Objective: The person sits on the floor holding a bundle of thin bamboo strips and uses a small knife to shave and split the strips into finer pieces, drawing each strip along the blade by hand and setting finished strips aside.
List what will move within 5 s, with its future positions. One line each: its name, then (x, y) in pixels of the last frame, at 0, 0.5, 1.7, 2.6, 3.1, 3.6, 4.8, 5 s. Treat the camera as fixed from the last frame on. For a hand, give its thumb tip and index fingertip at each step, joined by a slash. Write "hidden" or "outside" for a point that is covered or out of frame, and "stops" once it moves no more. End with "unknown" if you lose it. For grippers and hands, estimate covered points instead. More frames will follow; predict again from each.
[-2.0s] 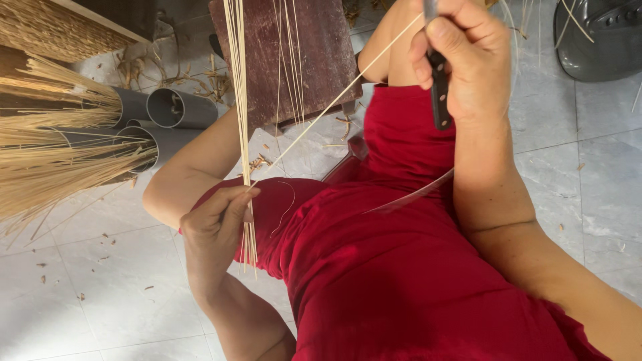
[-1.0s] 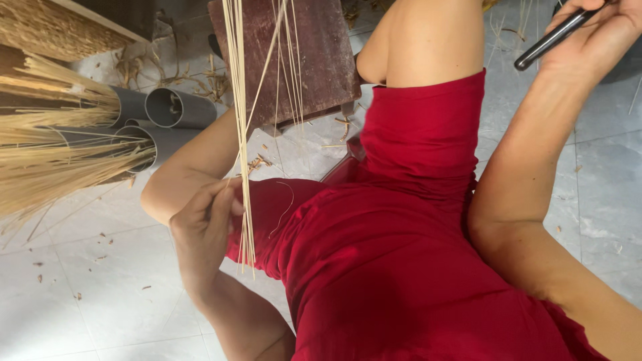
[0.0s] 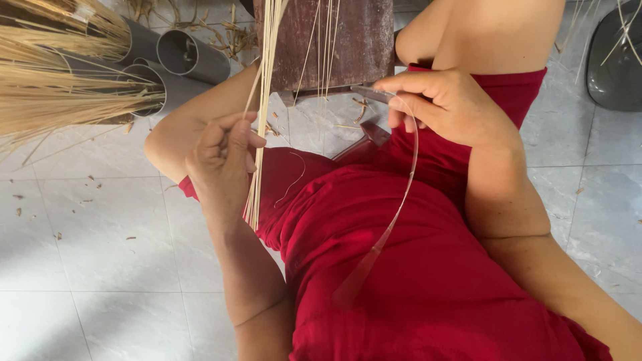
small black-handled knife: (399, 102) (349, 70) (348, 100) (361, 111) (334, 110) (361, 91) (323, 120) (347, 107)
thin bamboo strip: (257, 80) (355, 80) (340, 51) (336, 64) (338, 60) (336, 68) (327, 61) (331, 63)
left hand: (245, 121)/(254, 116) (341, 141)/(333, 128) (314, 95)/(319, 87) (307, 119)/(310, 113) (306, 124)/(309, 118) (301, 126)/(307, 111) (301, 118)/(302, 110) (303, 117)/(301, 112)
right hand: (399, 99)/(378, 88) (357, 72)/(332, 53) (338, 89)/(315, 64) (344, 91)/(328, 74) (336, 104)/(320, 91) (347, 73)/(331, 65) (324, 116)/(303, 97) (332, 93)/(312, 75)

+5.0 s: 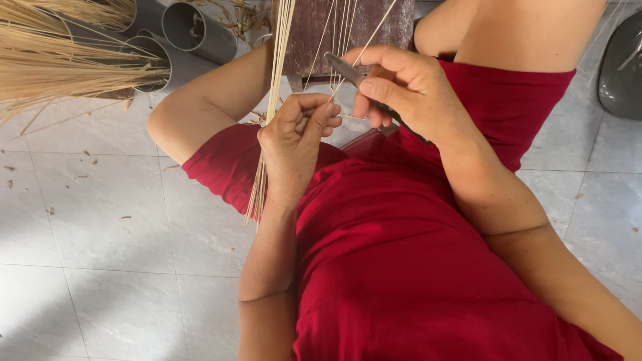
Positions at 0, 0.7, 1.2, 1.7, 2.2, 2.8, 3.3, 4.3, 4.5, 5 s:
small black-handled knife: (376, 96) (376, 100) (388, 74) (498, 42) (568, 26) (564, 22) (561, 20) (561, 20) (570, 22) (584, 30)
thin bamboo strip: (364, 47) (369, 42) (363, 35) (361, 41) (312, 12) outside outside hidden hidden hidden
left hand: (327, 104)/(326, 99) (338, 99)/(337, 81) (326, 96)/(327, 79) (297, 108)/(301, 97) (285, 93)/(289, 85) (281, 107)/(283, 96) (306, 86)/(309, 80) (346, 57)/(345, 53) (359, 49)/(349, 23) (283, 54)/(279, 58)
right hand: (362, 80)/(342, 59) (365, 87)/(345, 67) (379, 68)/(367, 26) outside/(506, 2) outside outside outside outside outside outside

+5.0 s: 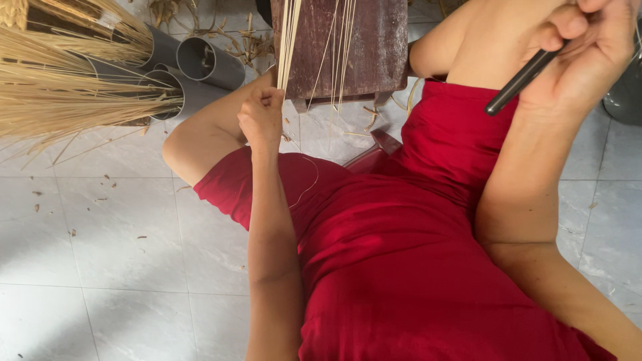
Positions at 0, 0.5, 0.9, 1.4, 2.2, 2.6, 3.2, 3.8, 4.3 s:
small black-handled knife: (546, 55) (537, 57) (448, 76) (385, 108) (478, 71) (562, 66) (416, 104) (415, 111) (369, 128)
wider bamboo strip: (283, 60) (265, 58) (266, 62) (349, 102) (372, 99) (336, 96) (357, 110) (358, 114) (360, 106)
left hand: (280, 86)/(277, 89) (261, 86)/(263, 92) (257, 111)/(262, 114) (304, 165)/(305, 165) (269, 176)/(272, 171) (255, 178)/(258, 175) (318, 152)/(323, 146) (331, 144)/(336, 141) (330, 142)/(333, 138)
right hand: outside/(598, 9) outside/(596, 7) (451, 48)/(458, 4) (370, 91)/(353, 78) (485, 37)/(474, 21) (607, 3)/(603, 23) (400, 81)/(385, 72) (403, 91)/(391, 81) (370, 123)/(358, 115)

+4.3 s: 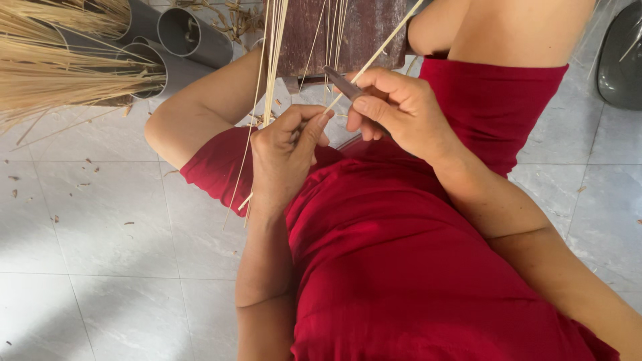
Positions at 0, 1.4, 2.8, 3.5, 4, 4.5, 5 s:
small black-handled knife: (365, 104) (393, 102) (418, 72) (380, 104) (349, 117) (380, 114) (402, 75)
left hand: (323, 119)/(326, 114) (318, 122)/(321, 119) (315, 126)/(317, 123) (315, 123)/(323, 107) (315, 118)/(307, 102) (315, 118)/(306, 100) (309, 119)/(302, 99)
right hand: (367, 98)/(354, 90) (377, 72)/(362, 61) (410, 40)/(393, 27) (369, 91)/(354, 77) (348, 115)/(331, 99) (362, 91)/(346, 79) (393, 48)/(378, 37)

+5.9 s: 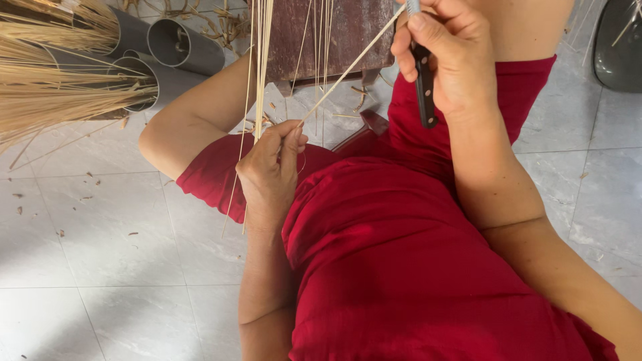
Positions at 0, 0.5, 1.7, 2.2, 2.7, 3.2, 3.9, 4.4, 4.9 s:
small black-handled knife: (420, 55) (343, 118) (346, 117) (356, 106) (349, 117) (360, 107) (350, 113) (370, 107) (403, 62)
wider bamboo strip: (353, 63) (332, 72) (336, 62) (338, 66) (340, 66) (338, 71) (342, 62) (347, 65) (330, 74)
left hand: (296, 130)/(297, 127) (309, 137)/(320, 137) (294, 126)/(289, 118) (296, 135)/(306, 141) (292, 140)/(299, 143) (281, 148)/(289, 152) (316, 127)/(317, 116) (296, 138)/(300, 133) (261, 155)/(264, 150)
right hand: (408, 17)/(395, 10) (337, 117)/(314, 98) (331, 106)/(314, 93) (343, 92)/(327, 78) (340, 103)/(325, 93) (351, 94)/(333, 82) (347, 99)/(329, 82) (355, 86)/(338, 77) (392, 29)/(373, 13)

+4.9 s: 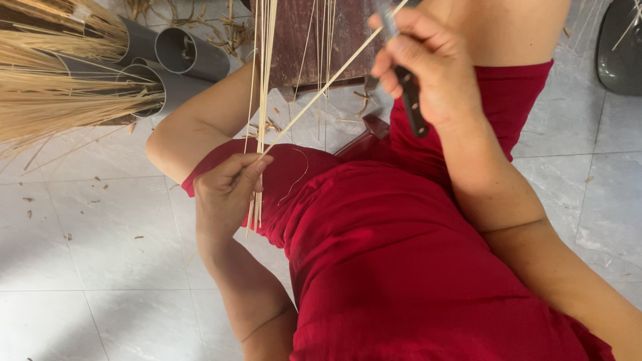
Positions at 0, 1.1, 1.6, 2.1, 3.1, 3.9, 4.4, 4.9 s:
small black-handled knife: (402, 68) (397, 65) (400, 66) (405, 67) (363, 111) (460, 48) (458, 5) (441, 7)
wider bamboo strip: (331, 80) (332, 86) (335, 86) (335, 84) (320, 86) (296, 105) outside outside
left hand: (264, 159)/(267, 154) (288, 142)/(291, 139) (289, 139)/(293, 136) (285, 141)/(289, 138) (295, 125)/(299, 122) (274, 130)/(275, 127) outside outside
right hand: (390, 36)/(372, 21) (389, 41)/(373, 22) (393, 39)/(378, 22) (400, 39)/(384, 23) (353, 101)/(335, 82) outside outside outside

